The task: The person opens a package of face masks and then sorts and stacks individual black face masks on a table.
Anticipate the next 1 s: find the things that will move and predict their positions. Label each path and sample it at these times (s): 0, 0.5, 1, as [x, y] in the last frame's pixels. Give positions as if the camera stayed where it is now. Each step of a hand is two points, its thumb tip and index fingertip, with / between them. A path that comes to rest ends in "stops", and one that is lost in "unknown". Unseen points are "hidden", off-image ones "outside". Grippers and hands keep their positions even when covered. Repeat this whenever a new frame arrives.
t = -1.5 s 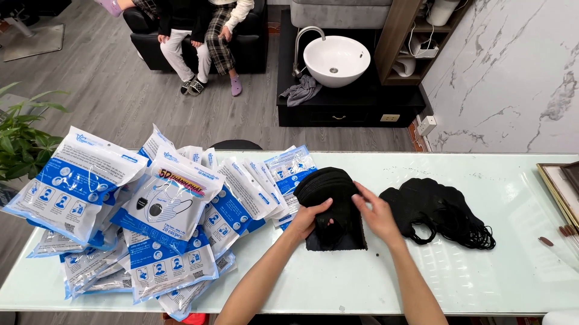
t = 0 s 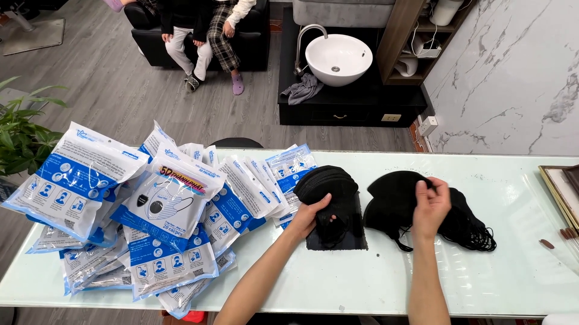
single black face mask: [396, 193] [342, 201] [339, 198]
left hand: [332, 195]/[331, 188] [339, 201]/[330, 187] [340, 206]/[344, 207]
right hand: [424, 183]/[428, 181] [359, 194]/[362, 191] [348, 199]/[354, 177]

